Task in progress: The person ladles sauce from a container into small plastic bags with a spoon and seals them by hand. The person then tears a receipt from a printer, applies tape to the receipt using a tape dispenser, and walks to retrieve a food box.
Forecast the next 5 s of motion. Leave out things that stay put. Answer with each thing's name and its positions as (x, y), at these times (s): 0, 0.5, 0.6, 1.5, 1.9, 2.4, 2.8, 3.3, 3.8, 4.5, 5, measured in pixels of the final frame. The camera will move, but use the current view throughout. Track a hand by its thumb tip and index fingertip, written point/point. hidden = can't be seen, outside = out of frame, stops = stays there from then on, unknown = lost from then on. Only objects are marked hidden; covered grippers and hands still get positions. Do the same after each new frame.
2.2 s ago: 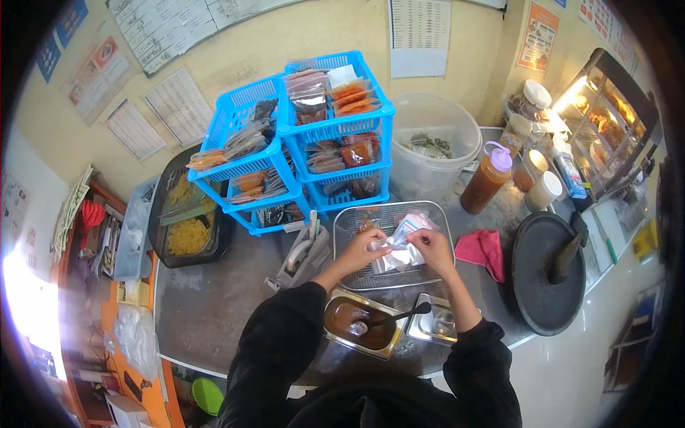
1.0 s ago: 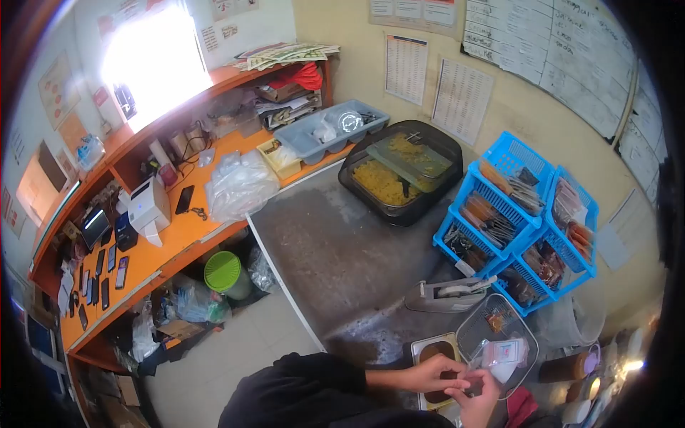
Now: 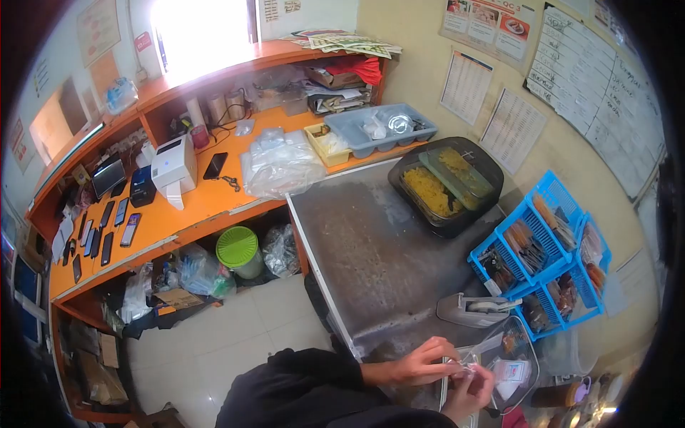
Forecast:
small clear zip bag: (467, 362) (480, 348) (478, 357) (459, 344) (463, 372) (426, 362) (446, 341) (429, 357) (430, 357) (444, 361) (452, 371)
black ladle: (466, 398) (466, 398) (466, 398) (466, 398) (466, 398) (466, 398) (464, 397) (456, 411) (451, 402) (463, 400) (472, 403)
left hand: (453, 367)/(457, 364) (458, 361)/(462, 363) (454, 350)/(458, 357) (450, 348)/(451, 344) (437, 376)/(457, 371) (425, 371)/(438, 361) (449, 355)/(458, 347) (435, 369)/(444, 357) (436, 367)/(445, 355) (435, 370)/(454, 353) (444, 375)/(463, 362)
right hand: (469, 368)/(471, 369) (473, 371)/(476, 369) (468, 365)/(473, 362) (449, 351)/(458, 357) (449, 366)/(472, 357) (455, 401)/(471, 399) (485, 402)/(485, 403) (473, 427)/(465, 422) (470, 425)/(462, 418) outside/(474, 422) outside/(481, 426)

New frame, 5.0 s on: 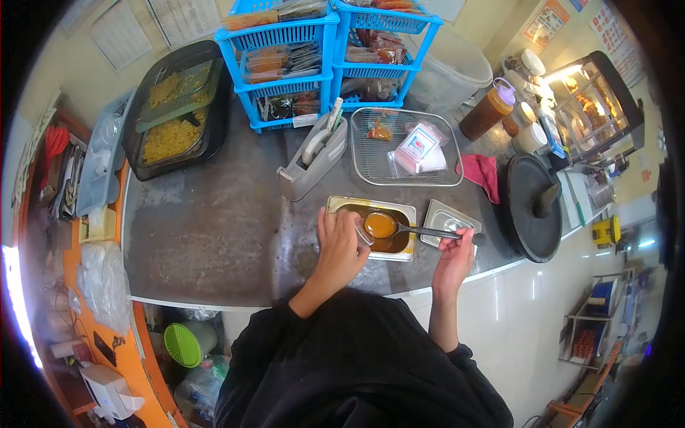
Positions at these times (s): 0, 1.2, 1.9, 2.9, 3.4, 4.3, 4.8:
small clear zip bag: (362, 235) (362, 234) (372, 224) (361, 259) (365, 276) (376, 247) (348, 256)
black ladle: (420, 230) (431, 228) (401, 224) stops
left hand: (362, 244)/(358, 220) (365, 246)/(359, 223) (381, 240)/(367, 213) (348, 255)/(358, 246) (329, 286)/(342, 278) (356, 256)/(358, 250) (317, 253)/(316, 259)
right hand: (475, 232)/(458, 232) (484, 239)/(468, 235) (376, 239)/(395, 222) (382, 256)/(379, 250) (394, 289)/(396, 278) (371, 266)/(379, 224) (393, 249)/(422, 223)

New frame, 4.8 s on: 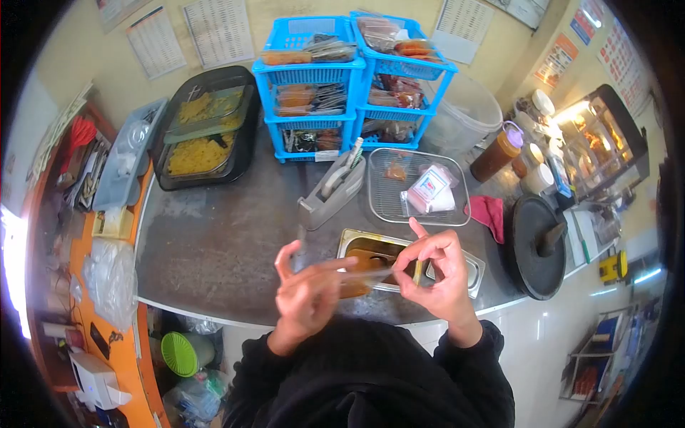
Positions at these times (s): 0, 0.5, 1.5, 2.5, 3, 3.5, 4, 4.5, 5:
small clear zip bag: (359, 281) (298, 250) (295, 236) stops
small clear zip bag: hidden hidden hidden (367, 285) (341, 275) (360, 249) (357, 279) (358, 279) (326, 286)
left hand: (333, 274)/(332, 279) (284, 240)/(288, 241) (344, 235)/(337, 219) (372, 299)/(362, 292) (340, 283)/(332, 292) (353, 271)/(357, 268) (347, 289)/(339, 285) (350, 292)/(360, 284) (341, 287)/(334, 271)
right hand: (399, 276)/(424, 253) (481, 218)/(486, 210) (435, 194)/(442, 191) (370, 295)/(373, 287) (355, 276)/(355, 267) (372, 272)/(369, 263) (373, 280)/(378, 274) (370, 269)/(376, 255) (401, 284)/(412, 277)

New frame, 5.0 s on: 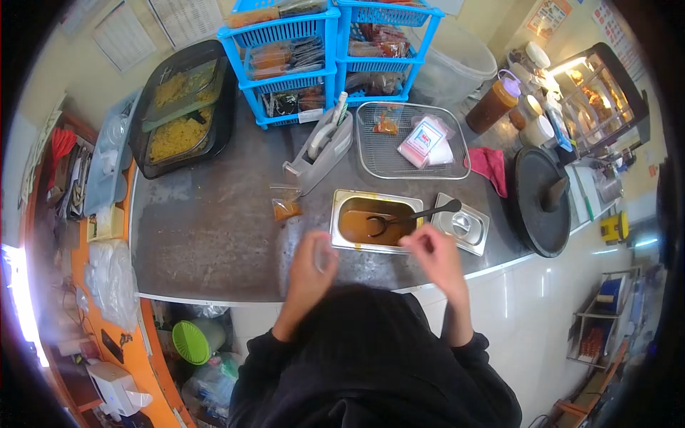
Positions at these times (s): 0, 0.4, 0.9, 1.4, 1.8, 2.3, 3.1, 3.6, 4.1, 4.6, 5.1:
small clear zip bag: (321, 255) (321, 229) (350, 240) (329, 240) (347, 245) (335, 243) (347, 230) (368, 226) (371, 224) (373, 229) (382, 225)
black ladle: (412, 216) (417, 218) (427, 233) (423, 228) (428, 234) (422, 232) (423, 220) (429, 219) (428, 242) (433, 225) (424, 212)
steel sauce container: (377, 221) (380, 223) (397, 227) (383, 224) (396, 228) (387, 226) (375, 223) stops
left hand: (337, 254)/(327, 238) (339, 233)/(337, 219) (365, 240)/(361, 224) (344, 240)/(338, 224) (362, 244)/(357, 228) (351, 242)/(344, 225) (355, 243)/(339, 214) (372, 240)/(364, 211) (374, 241)/(364, 210) (376, 240)/(365, 213) (395, 238)/(377, 207)
right hand: (402, 246)/(413, 237) (444, 212)/(439, 214) (466, 229)/(453, 229) (466, 226)/(454, 225) (456, 231)/(446, 232) (461, 228)/(449, 228) (473, 219)/(459, 218) (484, 219)/(470, 217) (469, 259)/(457, 251) (477, 225)/(465, 222) (381, 242)/(415, 219)

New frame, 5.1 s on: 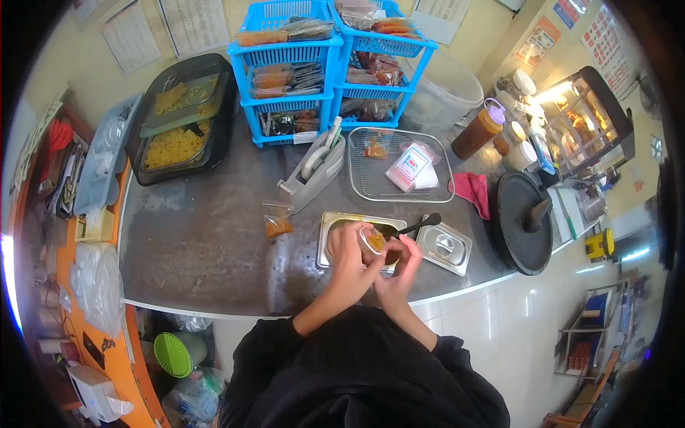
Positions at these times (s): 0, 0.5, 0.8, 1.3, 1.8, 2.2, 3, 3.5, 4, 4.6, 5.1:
small clear zip bag: (371, 242) (384, 240) (378, 249) (379, 269) (397, 295) (386, 259) (391, 250) (393, 256) (313, 259) (273, 240) (272, 236)
left hand: (383, 255)/(368, 225) (365, 246)/(356, 232) (364, 252)/(366, 247) (377, 264)/(374, 262) (357, 295)/(371, 290) (406, 291)/(407, 263) (377, 249)/(378, 240) (375, 257)/(378, 248) (285, 257)/(289, 252) (259, 226)/(261, 226) (247, 237)/(235, 228)
right hand: (371, 258)/(402, 236) (397, 246)/(404, 241) (389, 257)/(391, 253) (394, 291)/(395, 286) (427, 302)/(427, 294) (428, 275)/(428, 269) (435, 235)/(439, 231) (394, 262)/(400, 250) (382, 251)/(387, 246) (471, 215)/(472, 215) (431, 155)/(435, 146)

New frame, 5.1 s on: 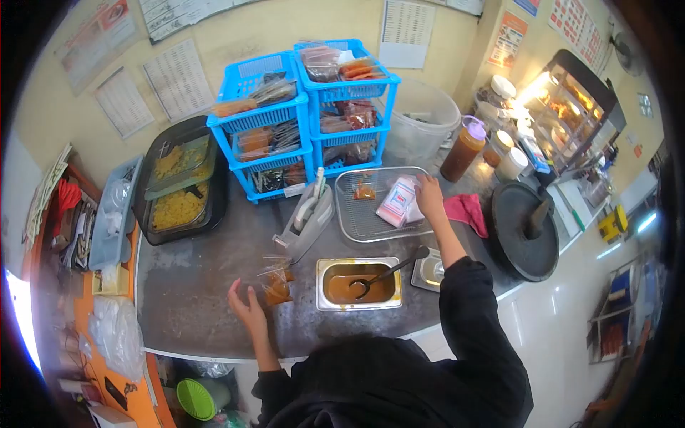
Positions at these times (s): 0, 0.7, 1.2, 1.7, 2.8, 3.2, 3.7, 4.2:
pack of small plastic bags: (398, 201) (401, 205) (399, 216) stops
small clear zip bag: (280, 269) (280, 269) (280, 269) (280, 272) (206, 203) (204, 188) (210, 115) (253, 120)
small clear zip bag: (276, 288) (276, 288) (276, 288) (276, 277) (199, 204) (198, 189) (204, 118) (247, 122)
left hand: (250, 288)/(239, 281) (289, 275)/(277, 261) (265, 288)/(246, 282) (272, 268)/(268, 268) (191, 199)/(193, 197) (189, 185)/(191, 183) (200, 113)/(203, 112) (243, 110)/(244, 106)
right hand: (417, 187)/(419, 177) (417, 195)/(417, 191) (419, 202)/(421, 195) (362, 228)/(363, 221) (259, 122)/(262, 117) (251, 122)/(252, 119) (262, 130)/(263, 124) (274, 138)/(271, 133)

